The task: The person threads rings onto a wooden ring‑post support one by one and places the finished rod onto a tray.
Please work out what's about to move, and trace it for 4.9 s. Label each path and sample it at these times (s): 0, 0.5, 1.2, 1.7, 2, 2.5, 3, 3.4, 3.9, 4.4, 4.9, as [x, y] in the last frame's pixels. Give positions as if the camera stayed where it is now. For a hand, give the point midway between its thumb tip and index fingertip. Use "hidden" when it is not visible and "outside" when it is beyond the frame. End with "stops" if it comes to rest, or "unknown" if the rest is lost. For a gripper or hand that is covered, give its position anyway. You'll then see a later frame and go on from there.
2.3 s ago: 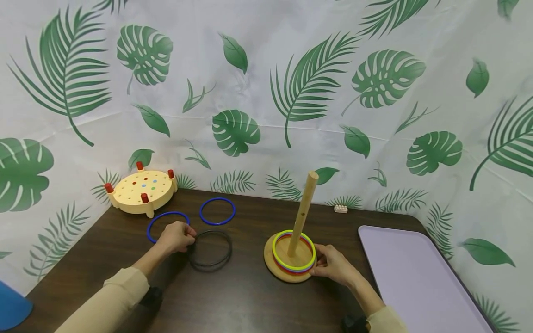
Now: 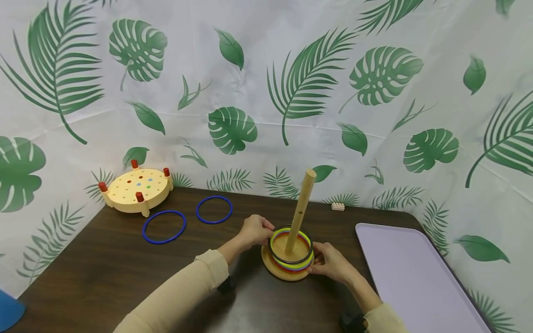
blue ring: [165, 227] [165, 227] [165, 227] [165, 227] [165, 227] [165, 227] [165, 227] [164, 227] [163, 228] [164, 232] [182, 221]
left hand: [275, 233] [276, 233] [279, 233] [272, 231] [248, 227] [187, 221] [153, 222] [150, 226] [146, 228] [148, 229] [168, 219]

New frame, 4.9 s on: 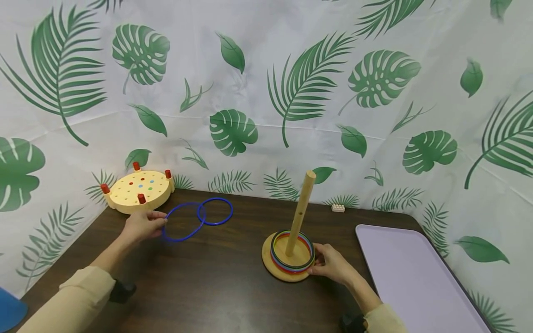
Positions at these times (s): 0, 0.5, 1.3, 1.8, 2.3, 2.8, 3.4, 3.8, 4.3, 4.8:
blue ring: [183, 222] [221, 199] [288, 188] [303, 199] [292, 235] [293, 244] [293, 246] stops
left hand: [169, 220] [208, 195] [269, 180] [285, 191] [277, 226] [279, 231] [279, 232] [279, 233] [274, 230] [230, 217]

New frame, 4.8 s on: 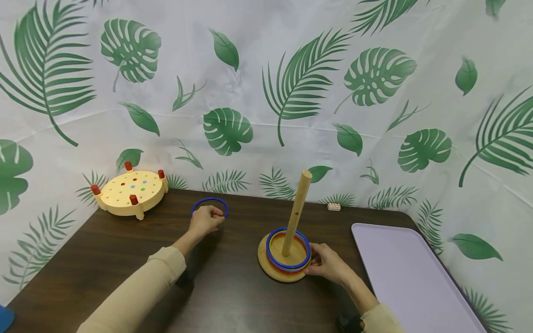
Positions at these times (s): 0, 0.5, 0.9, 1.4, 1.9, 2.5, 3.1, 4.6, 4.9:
blue ring: [210, 211] [210, 211] [209, 211] [209, 211] [210, 216] [207, 222] [218, 206] [298, 197] [295, 221]
left hand: [225, 217] [196, 210] [194, 211] [196, 213] [195, 215] [193, 220] [204, 206] [280, 189] [278, 212]

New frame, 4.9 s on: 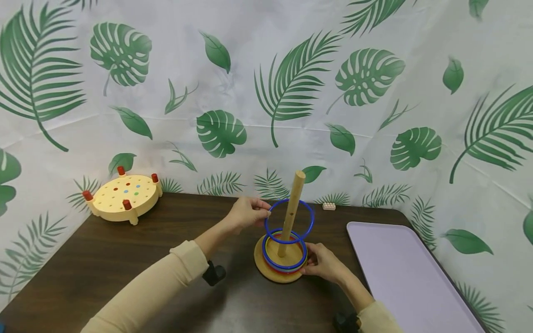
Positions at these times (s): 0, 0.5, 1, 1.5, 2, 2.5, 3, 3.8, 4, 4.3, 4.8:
blue ring: [290, 221] [285, 239] [284, 245] [284, 246] [285, 247] stops
lavender tray: [402, 277] [402, 277] [402, 277] [402, 277] [402, 277] [402, 277] [402, 277] [402, 277] [402, 277] [397, 275] [389, 273]
left hand: [273, 212] [270, 230] [271, 234] [271, 235] [271, 234] [272, 228] [290, 231] stops
right hand: [300, 261] [301, 264] [300, 263] [300, 262] [301, 263] [301, 261] [325, 255] [434, 268] [451, 278] unknown

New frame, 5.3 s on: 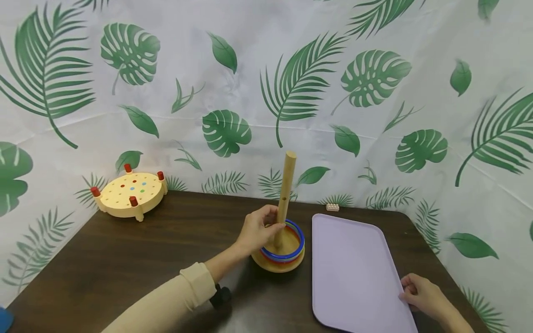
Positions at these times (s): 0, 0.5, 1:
lavender tray: [356, 269] [309, 264] [274, 261]
right hand: [403, 292] [351, 277] [318, 269]

